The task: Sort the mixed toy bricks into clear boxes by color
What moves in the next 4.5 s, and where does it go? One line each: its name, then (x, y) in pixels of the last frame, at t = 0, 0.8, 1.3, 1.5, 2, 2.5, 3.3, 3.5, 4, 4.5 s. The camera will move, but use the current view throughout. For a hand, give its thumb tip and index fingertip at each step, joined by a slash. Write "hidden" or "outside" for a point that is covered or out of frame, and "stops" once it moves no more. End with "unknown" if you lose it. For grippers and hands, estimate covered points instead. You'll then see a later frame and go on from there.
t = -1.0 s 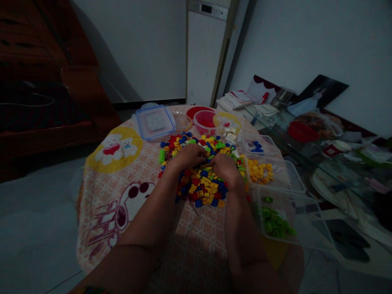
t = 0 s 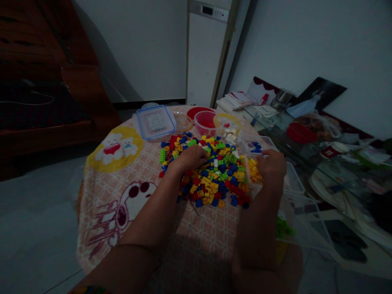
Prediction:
left hand: (202, 161)/(204, 164) (200, 152)/(204, 152) (199, 151)/(202, 152) (200, 152)/(203, 153) (203, 155)/(205, 158) (202, 153)/(204, 155) stops
right hand: (257, 158)/(257, 155) (199, 172)/(198, 169) (205, 165)/(205, 165) (219, 160)/(219, 160) (244, 156)/(244, 154) (217, 175)/(215, 173) (238, 162)/(235, 164) (252, 163)/(249, 165) (219, 166)/(214, 166) (212, 172)/(209, 172)

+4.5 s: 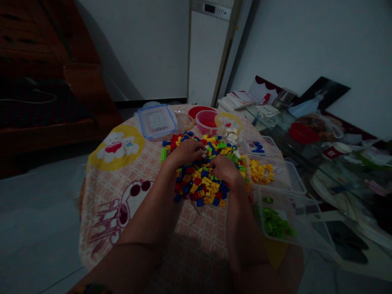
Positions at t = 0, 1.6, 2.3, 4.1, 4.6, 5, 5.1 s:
pile of mixed toy bricks: (205, 172) (204, 167) (201, 165) (205, 170) stops
left hand: (202, 152)/(204, 153) (251, 208)/(250, 207) (229, 168)/(229, 170) (211, 147)/(215, 147) stops

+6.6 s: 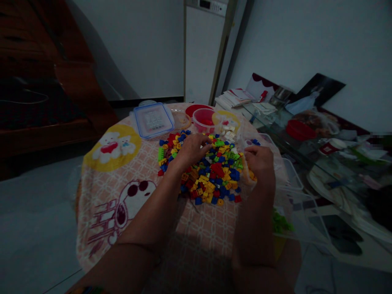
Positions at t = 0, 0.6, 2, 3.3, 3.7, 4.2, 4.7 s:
right hand: (246, 155)/(242, 154) (218, 153)/(212, 147) (242, 154)/(240, 153) (254, 152)/(254, 154) (218, 172)/(219, 169) (212, 158)/(211, 158) (223, 168)/(220, 167)

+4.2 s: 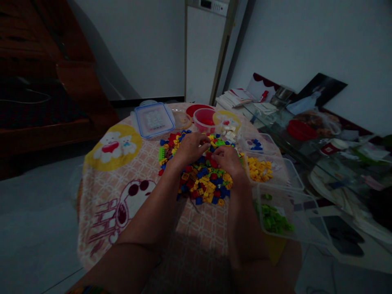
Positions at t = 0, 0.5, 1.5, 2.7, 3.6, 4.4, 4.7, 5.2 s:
red toy brick: hidden hidden hidden hidden hidden (211, 158) (210, 141) (200, 131)
left hand: (208, 145)/(210, 145) (208, 145)/(210, 145) (207, 145)/(210, 146) (208, 146)/(210, 146) (208, 146)/(210, 146) (209, 156)/(211, 156) (205, 143)/(205, 143) (198, 134)/(194, 134)
right hand: (213, 158)/(211, 158) (224, 168)/(221, 167) (251, 154)/(252, 153) (234, 160)/(234, 162) (225, 158)/(225, 158) (216, 160)/(215, 161) (224, 150)/(222, 151) (219, 153)/(215, 154)

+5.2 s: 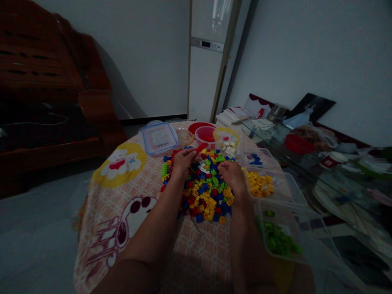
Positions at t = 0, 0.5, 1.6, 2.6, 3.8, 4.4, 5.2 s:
red toy brick: (201, 148) (198, 138) hidden hidden hidden hidden hidden
blue toy brick: hidden hidden (215, 167) (256, 156) hidden hidden hidden
left hand: (199, 151)/(196, 151) (200, 142)/(197, 141) (165, 158)/(168, 156) (168, 159)/(170, 155) (172, 160)/(176, 157) stops
right hand: (220, 168)/(216, 169) (224, 166)/(220, 167) (216, 167)/(216, 168) (252, 158)/(256, 155) (219, 181)/(217, 177) (225, 174)/(221, 176) (222, 175)/(218, 170)

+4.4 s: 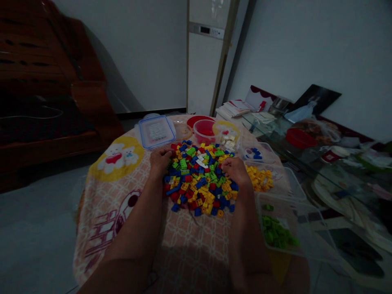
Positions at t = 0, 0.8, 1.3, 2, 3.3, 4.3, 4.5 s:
blue toy brick: hidden hidden hidden hidden (235, 161) (236, 158) (253, 151)
right hand: (223, 168)/(220, 170) (221, 169)/(216, 164) (217, 173)/(220, 175) (228, 163)/(227, 162) (235, 166)/(232, 170) (237, 158)/(236, 156) (247, 155)/(253, 148)

